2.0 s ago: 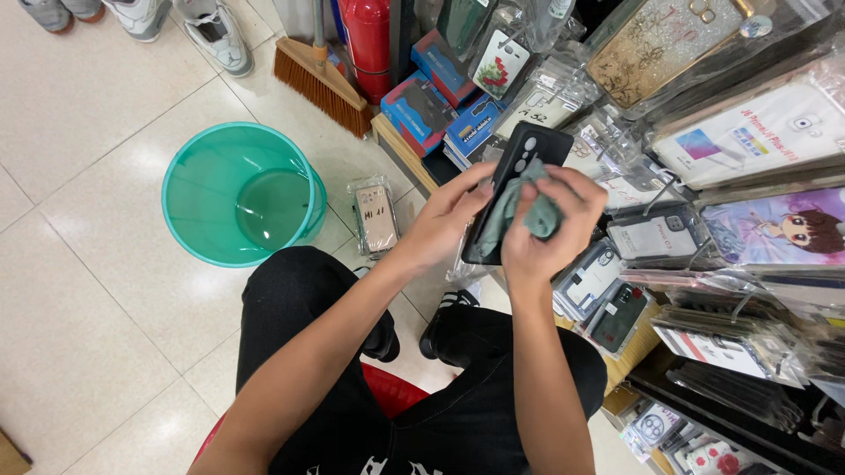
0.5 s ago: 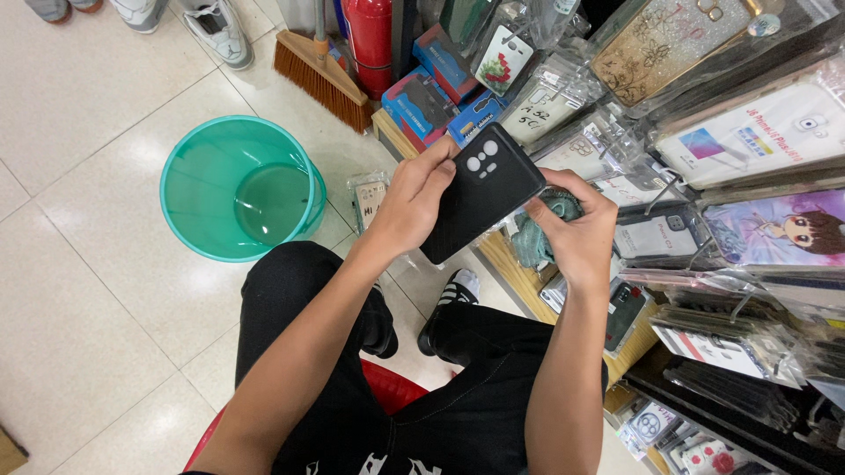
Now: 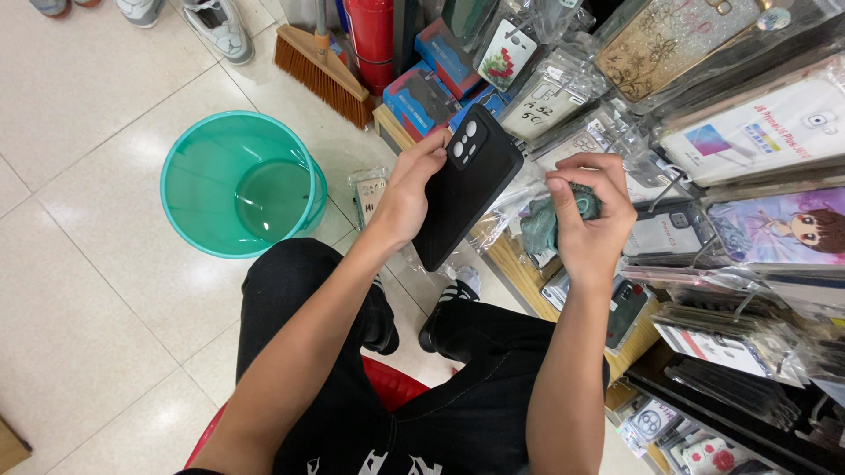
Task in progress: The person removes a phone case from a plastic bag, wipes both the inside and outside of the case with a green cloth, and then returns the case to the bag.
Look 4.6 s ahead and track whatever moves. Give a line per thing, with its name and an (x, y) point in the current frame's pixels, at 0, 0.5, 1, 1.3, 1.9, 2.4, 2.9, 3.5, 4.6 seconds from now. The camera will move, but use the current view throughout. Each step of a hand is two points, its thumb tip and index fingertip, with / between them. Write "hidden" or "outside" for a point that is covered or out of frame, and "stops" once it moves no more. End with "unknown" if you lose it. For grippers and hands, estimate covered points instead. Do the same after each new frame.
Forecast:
black phone case: (467, 187) (481, 198) (482, 231) (478, 221) (477, 221) (480, 232) (479, 197) (464, 224) (478, 164)
clear plastic bag: (508, 208) (462, 266) (514, 180) (512, 173) (505, 172) (520, 184) (499, 141) (503, 156) (487, 209)
green cloth: (549, 222) (533, 229) (554, 226) (549, 228) (555, 225) (555, 236) (536, 226) (556, 214) (538, 230)
left hand: (452, 152)/(463, 167) (454, 170)/(462, 188) (464, 204)/(495, 184) (459, 195)/(492, 172) (459, 193)/(490, 167) (463, 204)/(488, 193) (463, 173)/(464, 180) (465, 185)/(489, 159) (478, 158)/(491, 140)
right hand: (550, 172)/(551, 174) (556, 164)/(549, 170) (570, 168)/(559, 174) (571, 167)/(560, 169) (522, 192)/(529, 188) (556, 182)/(556, 177) (541, 175)/(577, 164) (538, 174)/(552, 144) (530, 187)/(523, 186)

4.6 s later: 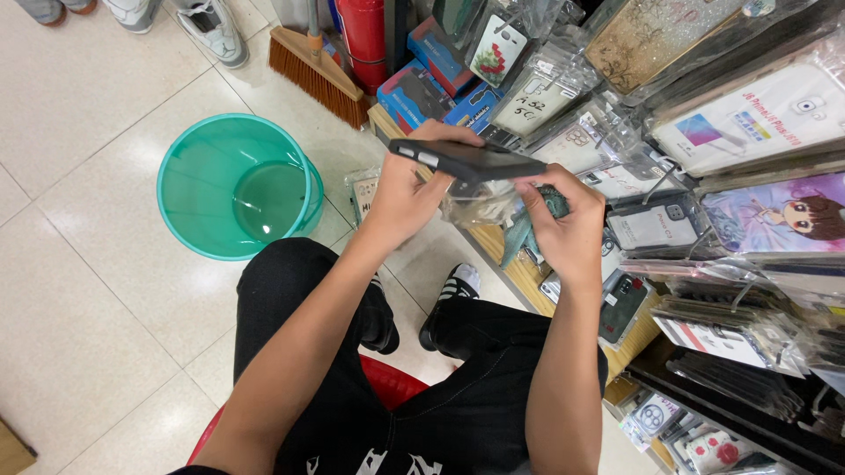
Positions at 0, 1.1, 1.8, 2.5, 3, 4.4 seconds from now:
black phone case: (467, 160) (478, 137) (485, 143) (491, 145) (573, 118) (546, 160)
clear plastic bag: (478, 205) (470, 245) (462, 236) (467, 255) (479, 223) (459, 190)
left hand: (466, 153)/(480, 136) (465, 157)/(470, 153) (459, 159)/(456, 164) (470, 163)/(461, 167) (477, 184)/(481, 153) (459, 148)/(464, 137)
right hand: (522, 182)/(514, 181) (500, 208)/(495, 208) (489, 215)/(486, 210) (490, 202)/(489, 195) (525, 179)/(537, 176) (523, 188)/(649, 185)

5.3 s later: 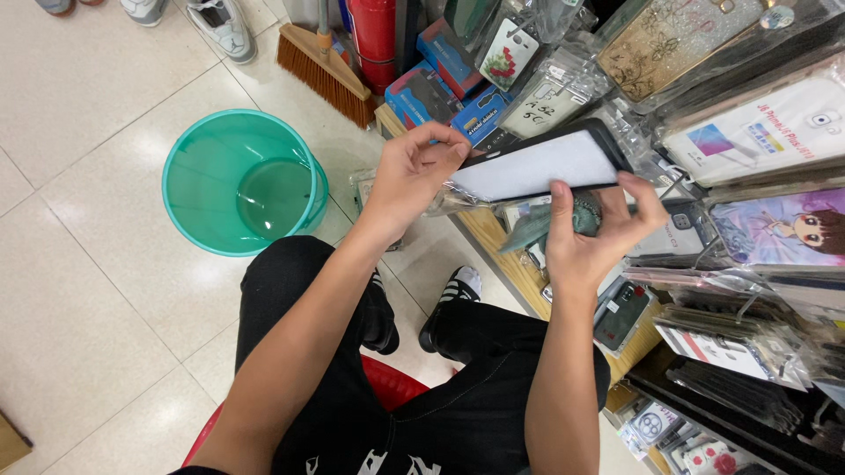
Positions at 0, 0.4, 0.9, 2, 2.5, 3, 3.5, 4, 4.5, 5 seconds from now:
black phone case: (539, 166) (540, 169) (529, 175) (521, 179) (499, 184) (484, 189) (456, 195) (455, 211) (478, 231) (480, 226)
clear plastic bag: (452, 201) (454, 204) (445, 211) (442, 214) (456, 203) (454, 200) (456, 195) (452, 214) (476, 236) (478, 231)
green cloth: (549, 222) (551, 226) (544, 234) (541, 238) (539, 230) (536, 243) (520, 221) (513, 246) (528, 244) (530, 237)
left hand: (466, 147)/(469, 142) (474, 148)/(476, 141) (470, 153)/(474, 146) (471, 157)/(479, 149) (473, 154)/(478, 146) (470, 149)/(476, 146) (473, 143)/(479, 138) (465, 132)/(468, 127) (476, 154)/(486, 157) (472, 155)/(481, 172)
right hand: (559, 185)/(632, 178) (563, 186)/(632, 161) (553, 190)/(607, 158) (537, 188)/(590, 144) (517, 193)/(555, 148) (528, 191)/(536, 171) (493, 195)/(488, 186) (495, 205)/(505, 195) (515, 194)/(536, 150) (532, 180)/(539, 176)

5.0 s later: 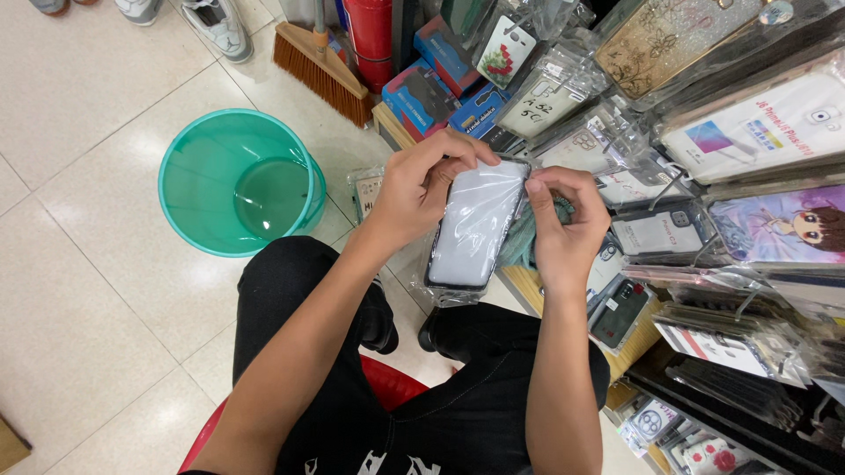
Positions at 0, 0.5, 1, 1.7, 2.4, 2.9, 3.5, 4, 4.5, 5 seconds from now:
black phone case: (478, 224) (476, 221) (470, 205) (471, 204) (483, 205) (479, 218) (434, 193) (448, 200) (447, 217) (461, 227)
clear plastic bag: (475, 230) (475, 223) (466, 212) (467, 211) (483, 205) (478, 223) (434, 195) (443, 208) (433, 243) (451, 236)
green cloth: (528, 235) (533, 231) (531, 229) (533, 225) (529, 243) (525, 247) (543, 227) (560, 184) (452, 200) (514, 169)
left hand: (469, 153)/(477, 170) (476, 159)/(493, 148) (484, 178)/(488, 104) (485, 172)/(471, 152) (504, 190)/(464, 167) (481, 167)/(488, 147) (442, 142)/(449, 127) (460, 137)/(497, 118) (469, 131)/(497, 140) (474, 179)/(489, 149)
right hand: (530, 177)/(537, 174) (560, 167)/(561, 168) (545, 170)/(545, 173) (548, 178)/(534, 182) (523, 182)/(521, 193) (530, 185)/(522, 186) (600, 166)/(562, 154) (580, 171)/(624, 145) (437, 218)/(437, 166) (493, 176)/(509, 129)

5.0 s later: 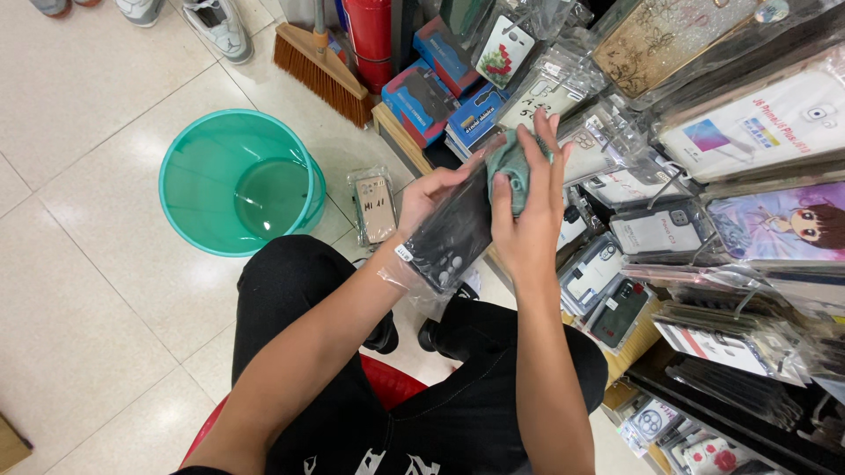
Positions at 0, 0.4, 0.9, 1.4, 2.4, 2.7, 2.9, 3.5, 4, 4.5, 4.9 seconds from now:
black phone case: (459, 227) (443, 187) (434, 235) (448, 232) (509, 195) (510, 133) (557, 160) (516, 169) (575, 196) (529, 193) (566, 236)
clear plastic bag: (450, 236) (439, 192) (429, 245) (439, 240) (517, 200) (517, 132) (567, 159) (521, 169) (587, 196) (540, 197) (571, 239)
green cloth: (512, 169) (405, 239) (447, 197) (495, 174) (591, 174) (595, 177) (499, 177) (606, 179) (507, 186) (573, 245) (628, 294)
left hand: (473, 180)/(488, 150) (432, 146)/(454, 99) (456, 188)/(460, 173) (477, 188)/(485, 164) (455, 159)/(459, 143) (459, 153)/(445, 119) (493, 179)/(493, 134) (465, 166)/(468, 117) (490, 190)/(505, 149) (470, 177)/(478, 130) (510, 206)/(523, 176)
right hand: (491, 177)/(506, 130) (396, 255)/(381, 215) (439, 210)/(437, 166) (482, 179)/(484, 144) (611, 160)/(586, 146) (606, 167)/(632, 147) (492, 179)/(502, 146) (632, 158)/(630, 145) (507, 173)/(510, 154) (611, 178)/(619, 154) (659, 264)/(683, 202)

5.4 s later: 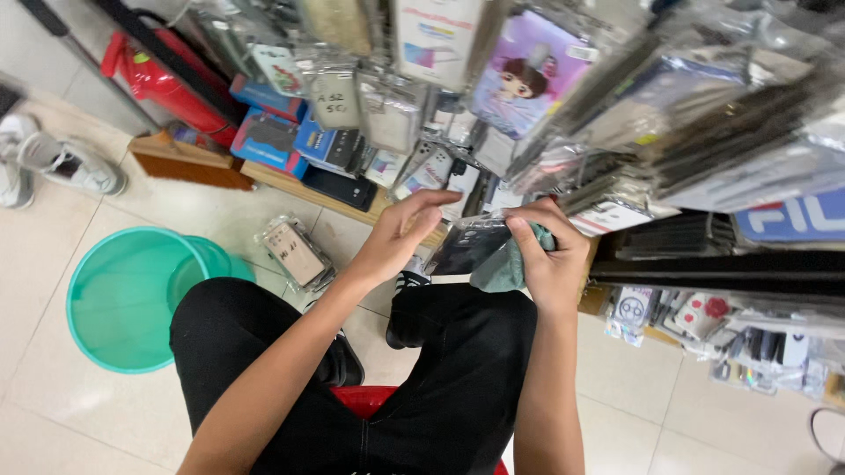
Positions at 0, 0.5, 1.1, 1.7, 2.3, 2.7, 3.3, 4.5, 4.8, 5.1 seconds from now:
black phone case: (471, 247) (660, 275) (693, 256) (700, 239) hidden hidden hidden hidden hidden hidden
clear plastic bag: (471, 244) (661, 272) (695, 253) (702, 237) hidden hidden hidden hidden hidden hidden
green cloth: (512, 261) (658, 313) (686, 282) (694, 274) (687, 224) (651, 252) (600, 293) (250, 225) (290, 248) (313, 255)
left hand: (444, 213)/(461, 197) (656, 258)/(663, 256) (695, 228)/(701, 227) (691, 215)/(690, 216) (679, 252)/(639, 239) (581, 255)/(568, 254) (429, 238)/(432, 237) (218, 244)/(227, 227) (265, 261)/(272, 258) (285, 271)/(280, 271)
right hand: (509, 217)/(507, 213) (690, 268)/(689, 264) (742, 241)/(738, 239) (685, 251)/(733, 255) (676, 204)/(717, 212) (697, 187)/(721, 193) (641, 252)/(647, 259) (262, 219)/(266, 206) (286, 243)/(278, 230) (295, 255)/(311, 248)

